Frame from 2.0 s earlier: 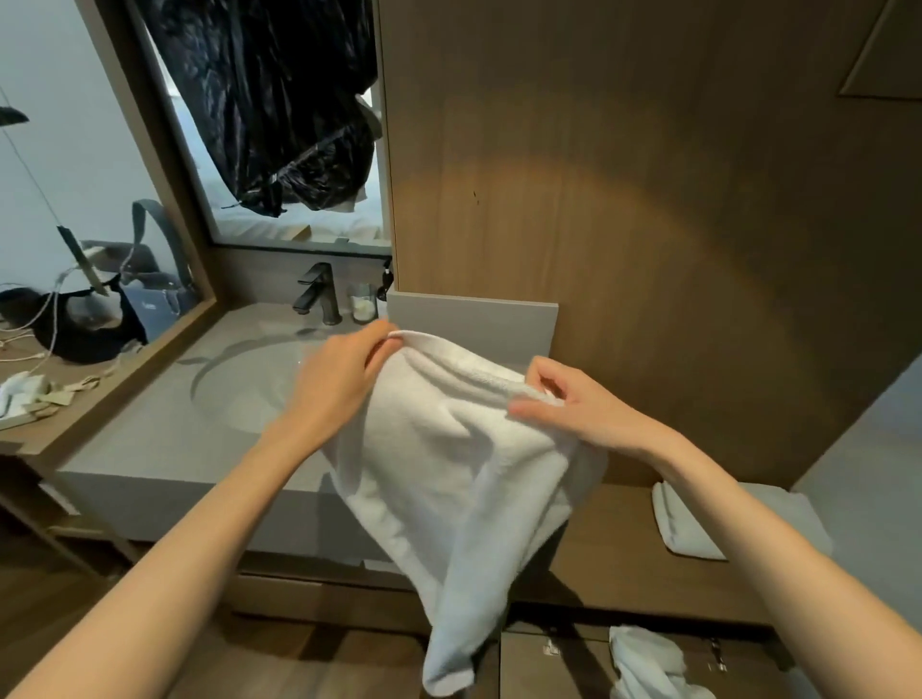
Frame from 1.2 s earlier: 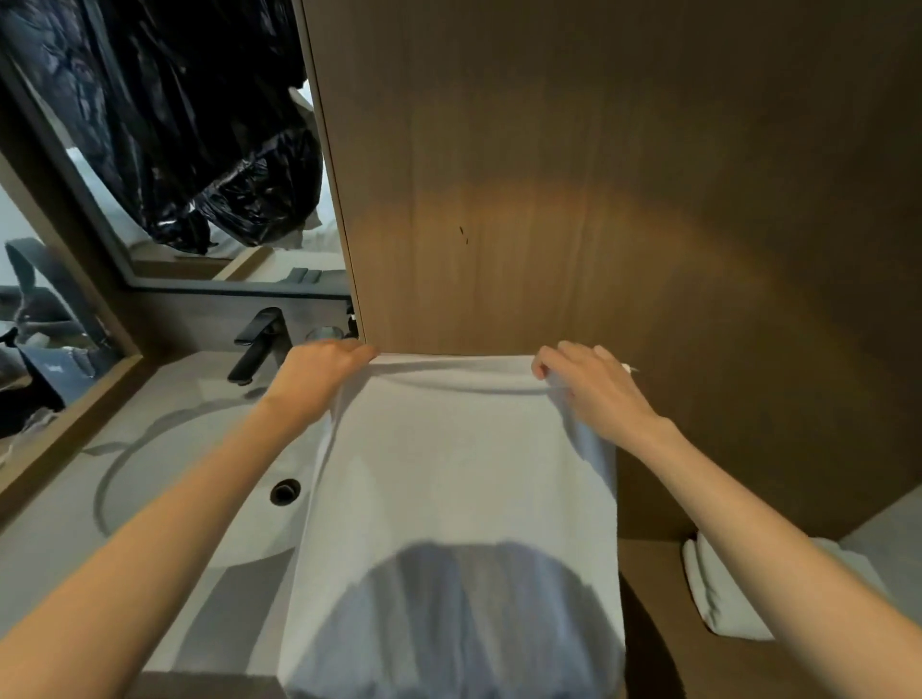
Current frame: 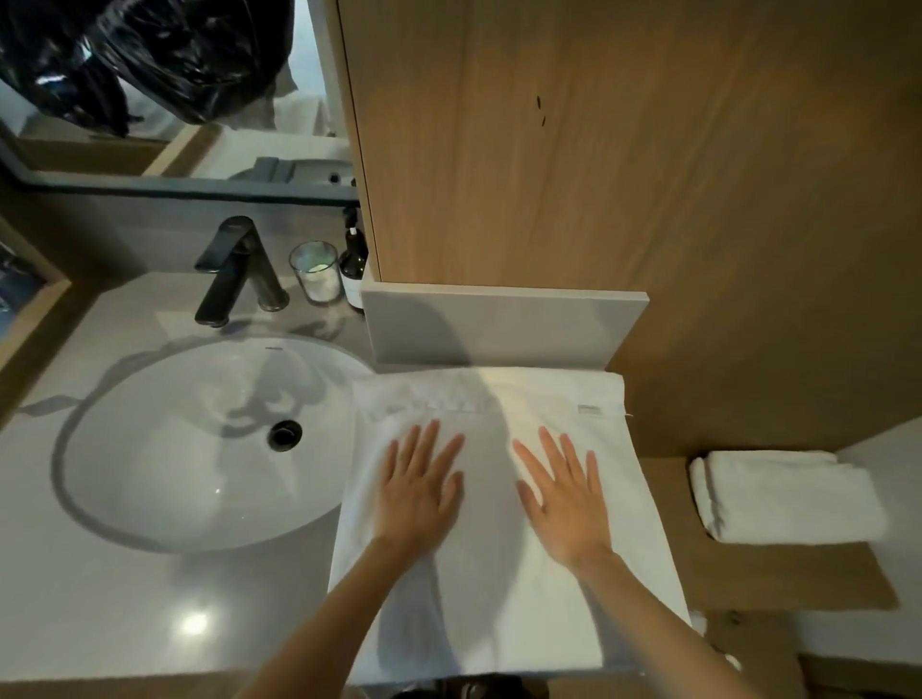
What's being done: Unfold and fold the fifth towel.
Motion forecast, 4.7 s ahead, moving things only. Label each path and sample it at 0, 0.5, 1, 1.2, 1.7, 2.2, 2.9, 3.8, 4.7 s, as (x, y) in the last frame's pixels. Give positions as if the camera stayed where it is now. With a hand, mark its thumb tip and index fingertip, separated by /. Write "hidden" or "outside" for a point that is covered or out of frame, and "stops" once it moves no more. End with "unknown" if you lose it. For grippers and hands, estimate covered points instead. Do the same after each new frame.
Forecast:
white hand towel: (497, 533) (497, 533) (497, 533) (497, 533) (504, 546) (501, 578) outside outside (495, 531)
left hand: (456, 471)/(456, 432) (445, 459)/(441, 420) (453, 574)/(455, 529) (439, 572)/(435, 526) (370, 613)/(330, 582) (347, 622)/(314, 668) outside outside (351, 369)/(351, 376)
right hand: (519, 479)/(523, 439) (566, 458)/(575, 422) (561, 541)/(547, 499) (610, 606)/(592, 561) (628, 623)/(649, 561) (698, 634)/(690, 629) outside outside (676, 404)/(671, 399)

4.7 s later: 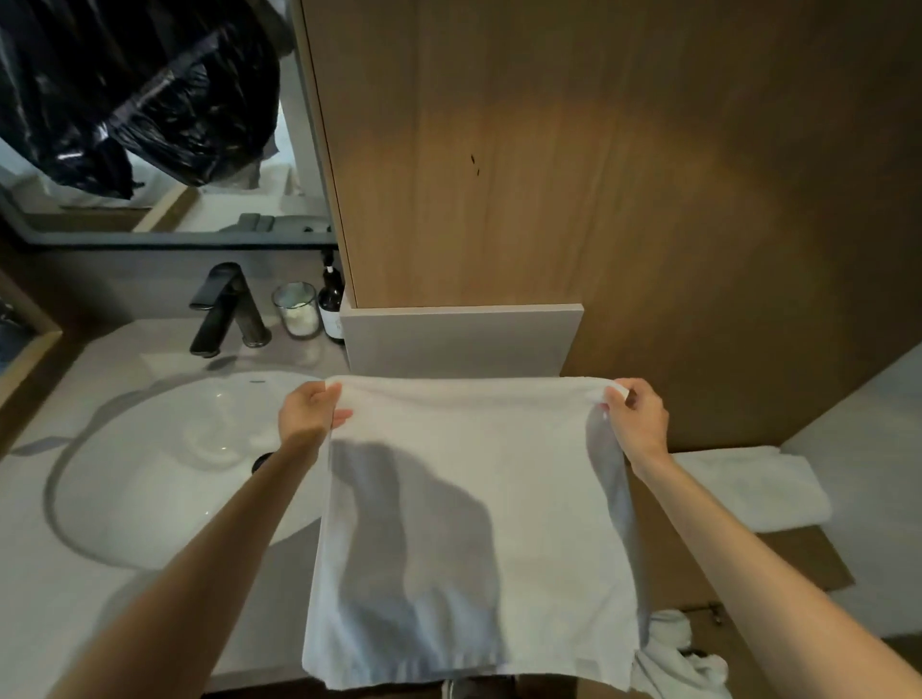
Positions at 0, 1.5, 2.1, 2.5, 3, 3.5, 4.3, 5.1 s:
white hand towel: (473, 522) (477, 498) (481, 508) (471, 514) (475, 524) (474, 524) (474, 524) outside
left hand: (334, 385)/(334, 392) (370, 543)/(338, 575) (328, 472)/(328, 480) (325, 577)/(337, 568) (336, 616)/(316, 614) (400, 693)/(411, 630) (304, 661)/(361, 608) outside
right hand: (613, 390)/(610, 387) (603, 515)/(620, 525) (652, 483)/(657, 493) (637, 569)/(638, 578) (634, 586)/(641, 596) (571, 663)/(550, 625) (654, 650)/(568, 585) outside

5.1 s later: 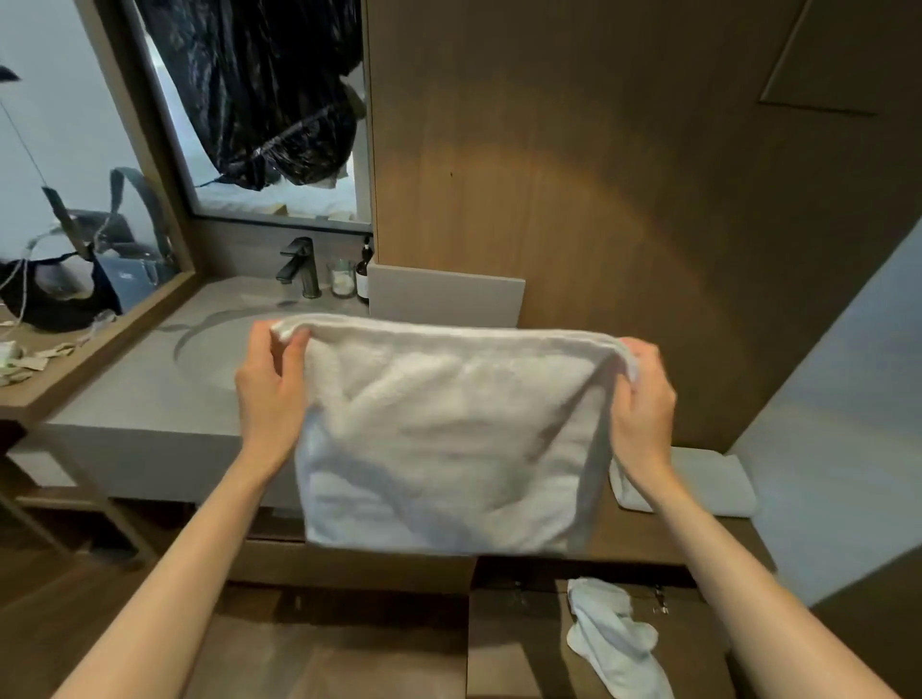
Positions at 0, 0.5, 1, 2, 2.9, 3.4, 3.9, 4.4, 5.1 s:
white hand towel: (454, 435) (431, 496) (422, 417) (439, 405) (440, 405) (440, 405) (440, 405) (440, 405) (432, 389)
left hand: (302, 332)/(305, 340) (306, 414)/(307, 422) (336, 328)/(331, 333) (372, 317)/(369, 321) (407, 348)/(406, 339) (374, 373)/(371, 357) (388, 406)/(394, 388) (370, 466)/(380, 418) (321, 406)/(328, 409)
right hand: (622, 364)/(606, 348) (562, 428)/(550, 426) (531, 355)/(528, 360) (518, 338)/(518, 339) (459, 346)/(458, 340) (493, 371)/(501, 363) (467, 410)/(467, 393) (459, 451)/(463, 418) (518, 430)/(517, 432)

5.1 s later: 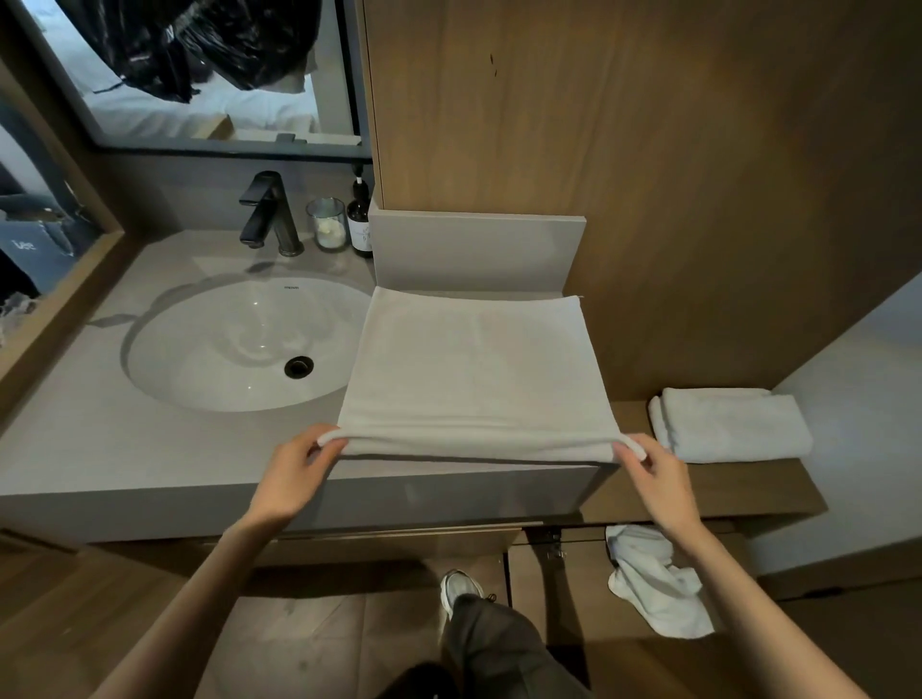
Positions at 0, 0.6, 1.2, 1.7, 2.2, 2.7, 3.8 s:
left hand: (345, 440)/(355, 442) (351, 358)/(346, 380) (360, 365)/(351, 385) (474, 405)/(466, 372) (414, 410)/(409, 381) (384, 504)/(411, 433) (359, 350)/(346, 353)
right hand: (613, 446)/(608, 446) (604, 369)/(607, 378) (597, 394)/(602, 398) (475, 428)/(475, 389) (520, 427)/(528, 384) (584, 482)/(539, 428) (588, 363)/(591, 362)

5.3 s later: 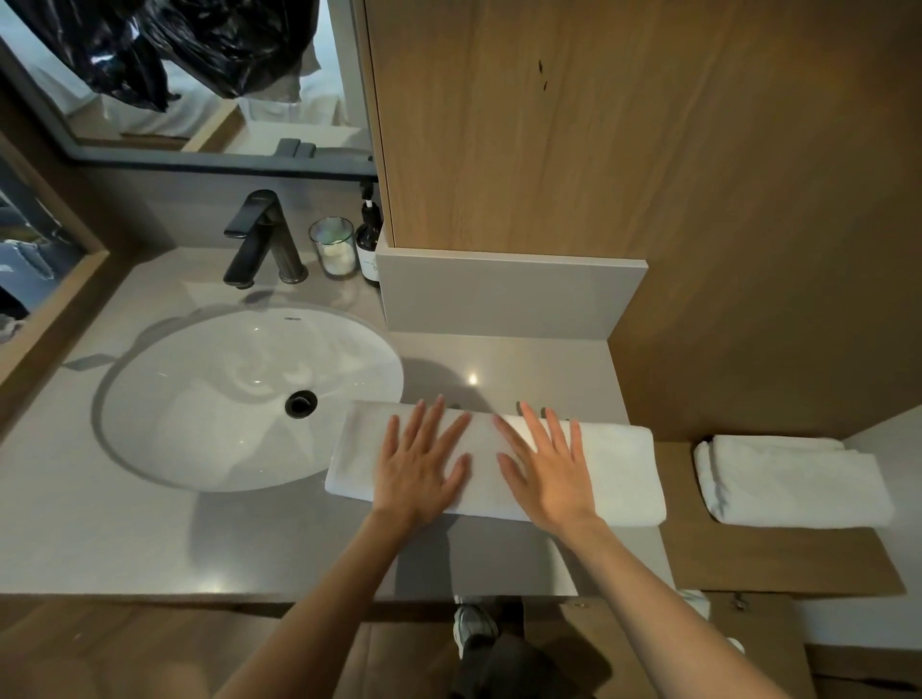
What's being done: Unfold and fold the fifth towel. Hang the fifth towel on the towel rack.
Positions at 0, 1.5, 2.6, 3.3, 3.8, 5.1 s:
white hand towel: (493, 464) (486, 560) hidden hidden hidden hidden
left hand: (468, 455)/(461, 409) (343, 523)/(345, 481) unknown
right hand: (499, 451)/(502, 410) (627, 571)/(633, 536) unknown

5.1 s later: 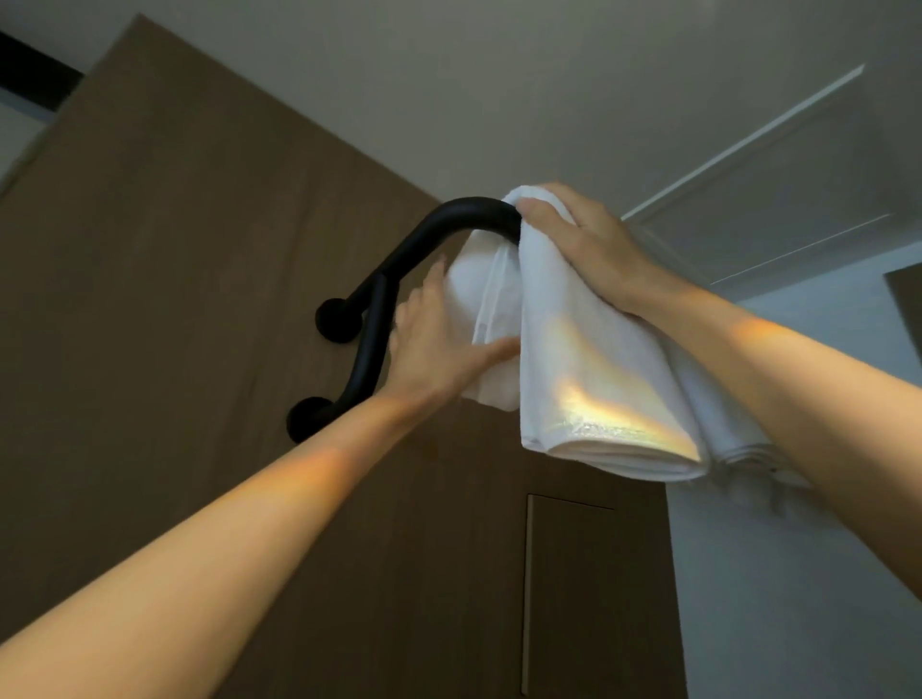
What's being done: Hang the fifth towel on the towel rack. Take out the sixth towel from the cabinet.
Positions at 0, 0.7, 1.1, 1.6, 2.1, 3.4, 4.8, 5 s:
white hand towel: (562, 331) (545, 314) (563, 315) (590, 322) (728, 364) hidden hidden hidden
left hand: (525, 331)/(445, 254) (548, 397)/(530, 333) (617, 398)/(557, 306) (559, 416)/(508, 347) outside/(628, 617) unknown
right hand: (521, 197)/(505, 197) (537, 269)/(560, 196) (576, 291)/(582, 229) (612, 359)/(604, 299) outside/(821, 629) unknown

